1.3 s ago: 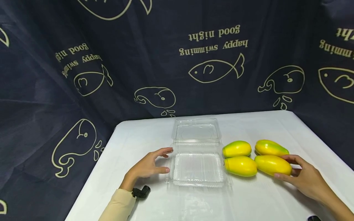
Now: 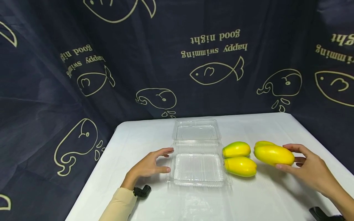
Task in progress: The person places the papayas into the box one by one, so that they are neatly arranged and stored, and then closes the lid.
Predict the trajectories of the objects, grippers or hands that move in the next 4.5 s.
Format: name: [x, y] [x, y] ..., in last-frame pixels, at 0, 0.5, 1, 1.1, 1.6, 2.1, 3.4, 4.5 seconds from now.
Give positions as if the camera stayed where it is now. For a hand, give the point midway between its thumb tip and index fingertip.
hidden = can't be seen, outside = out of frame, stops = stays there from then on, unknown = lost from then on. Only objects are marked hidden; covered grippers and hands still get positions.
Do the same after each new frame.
yellow papaya: [274, 155] [258, 147] [236, 144] [232, 144] [210, 140] [195, 146] [189, 171] [188, 172]
right hand: [282, 157] [265, 148] [243, 145] [238, 144] [216, 140] [200, 146] [192, 171] [201, 160]

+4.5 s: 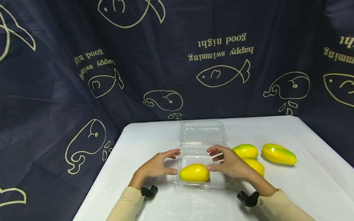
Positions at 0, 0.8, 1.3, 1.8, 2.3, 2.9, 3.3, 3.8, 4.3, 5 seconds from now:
yellow papaya: [252, 167] [252, 167] [252, 167] [252, 167] [247, 166] [248, 167] [250, 166] [254, 163] [246, 152] [224, 147]
right hand: [207, 160] [230, 158] [241, 161] [250, 165] [250, 166] [250, 168] [254, 168] [259, 164] [251, 155] [230, 149]

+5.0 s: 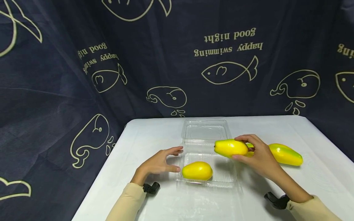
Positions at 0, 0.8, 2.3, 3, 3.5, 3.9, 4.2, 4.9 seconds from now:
yellow papaya: [231, 148] [213, 150] [199, 152] [196, 153] stops
right hand: [235, 149] [217, 150] [200, 152] [197, 152] [199, 153] [198, 152] [201, 147] [221, 136]

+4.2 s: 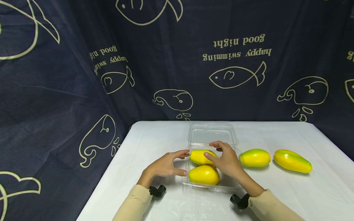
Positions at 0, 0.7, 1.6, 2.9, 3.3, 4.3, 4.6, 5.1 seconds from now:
yellow-green papaya: [255, 158] [255, 158] [255, 158] [255, 157] [256, 156] [259, 152] [258, 149] [256, 146]
right hand: [208, 150] [229, 139] [249, 146] [251, 156] [253, 156] [256, 151] [257, 148] [255, 144]

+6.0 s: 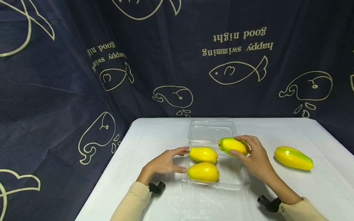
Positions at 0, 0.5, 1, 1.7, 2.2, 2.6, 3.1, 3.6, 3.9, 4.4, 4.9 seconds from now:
yellow-green papaya: [234, 147] [225, 148] [225, 150] [225, 152] [226, 152] stops
right hand: [234, 146] [225, 147] [224, 150] [225, 152] [227, 153] [228, 153] [229, 155] [230, 153] [231, 151] [242, 147] [260, 145]

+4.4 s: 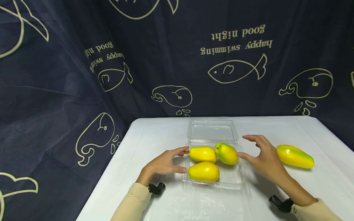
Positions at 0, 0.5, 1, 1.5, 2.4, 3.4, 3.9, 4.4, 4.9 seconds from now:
yellow-green papaya: [295, 157] [295, 157] [295, 157] [295, 157] [292, 154] [291, 155] [290, 155] [286, 151] [280, 149]
right hand: [242, 147] [260, 145] [277, 146] [287, 148] [285, 152] [285, 154] [285, 153] [281, 148] [276, 146]

